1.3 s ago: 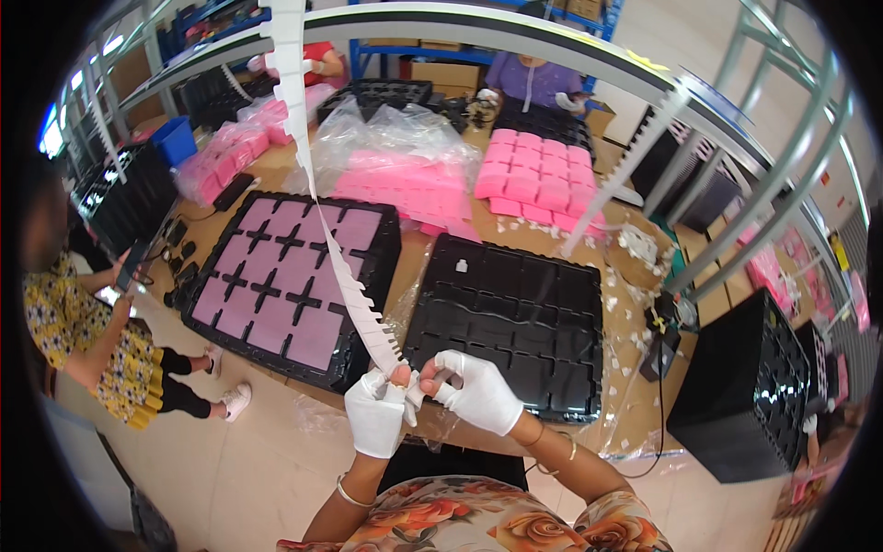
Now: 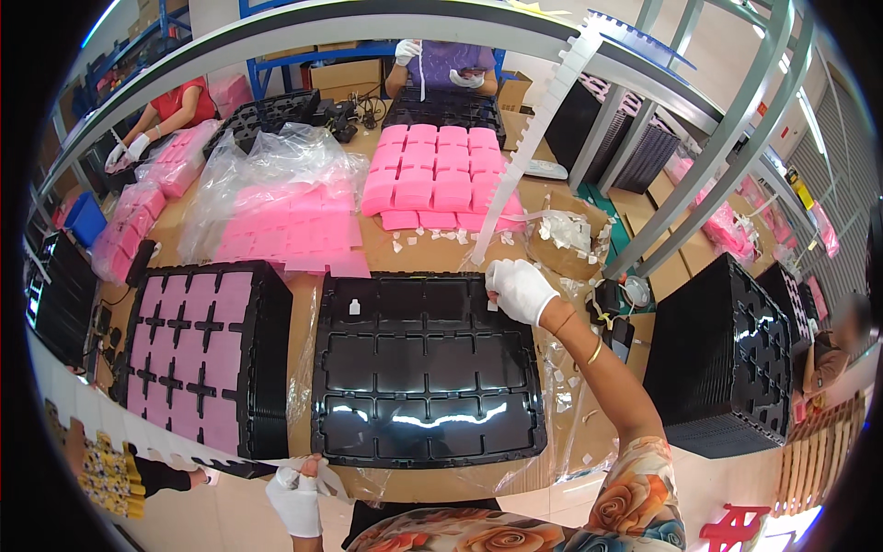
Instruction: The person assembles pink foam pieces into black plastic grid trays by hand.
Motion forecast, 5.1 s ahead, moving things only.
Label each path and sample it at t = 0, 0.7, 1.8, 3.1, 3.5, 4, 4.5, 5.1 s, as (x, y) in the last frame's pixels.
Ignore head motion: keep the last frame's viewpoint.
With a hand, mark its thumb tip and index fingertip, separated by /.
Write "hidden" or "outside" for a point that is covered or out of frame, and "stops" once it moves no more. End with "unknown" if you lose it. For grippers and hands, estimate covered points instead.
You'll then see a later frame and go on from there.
long white notched sticker strip: (131, 431) (141, 354) (158, 328) (182, 349) (239, 349) (369, 308) (205, 360) (237, 335)
left hand: (311, 460)/(314, 459) (325, 472)/(323, 466) (321, 467)/(321, 466) (336, 486)/(331, 477) (320, 475)/(324, 479) (353, 483)/(351, 487) (321, 482)/(327, 480) (397, 493)/(390, 496)
right hand: (499, 294)/(501, 295) (497, 299)/(502, 296) (372, 296)/(374, 298) (351, 492)/(350, 483) (361, 473)/(365, 469) (370, 417)/(375, 406) (374, 434)/(378, 430) (417, 485)/(413, 472)

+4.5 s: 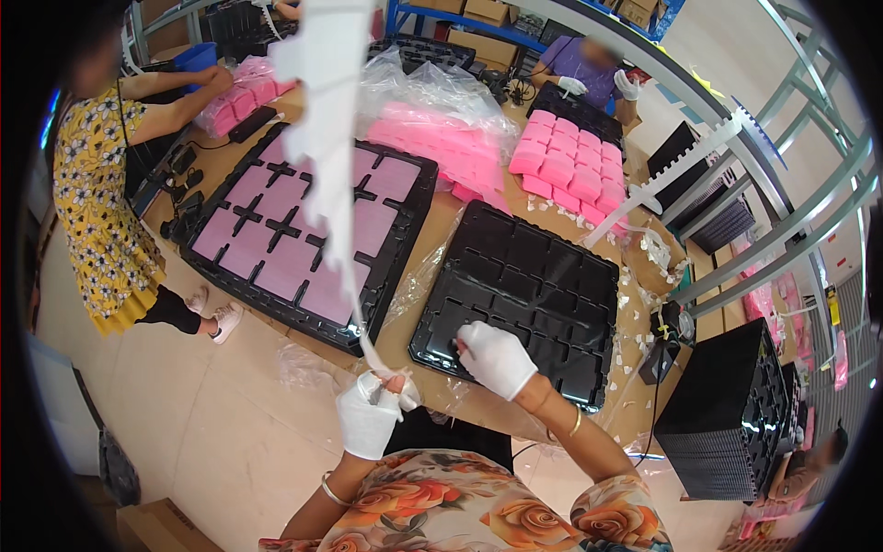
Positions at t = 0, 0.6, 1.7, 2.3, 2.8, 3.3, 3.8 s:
long white notched sticker strip: (335, 221) (413, 205) (187, 289) (199, 249) (272, 190) (329, 208) (347, 182)
small white adhesive tab: hidden hidden (576, 383) (586, 383) (592, 387) (612, 359) hidden
left hand: (402, 378)/(404, 379) (482, 405)/(469, 408) (373, 392)/(364, 408) (386, 382)/(379, 389) (386, 365)/(378, 362) (394, 373)/(379, 362) (418, 327)/(399, 310)
right hand: (464, 350)/(469, 347) (505, 400)/(505, 388) (580, 380)/(587, 378) (597, 375)/(597, 375) (604, 379)/(604, 379) (618, 364)/(618, 363) (609, 376)/(608, 377)

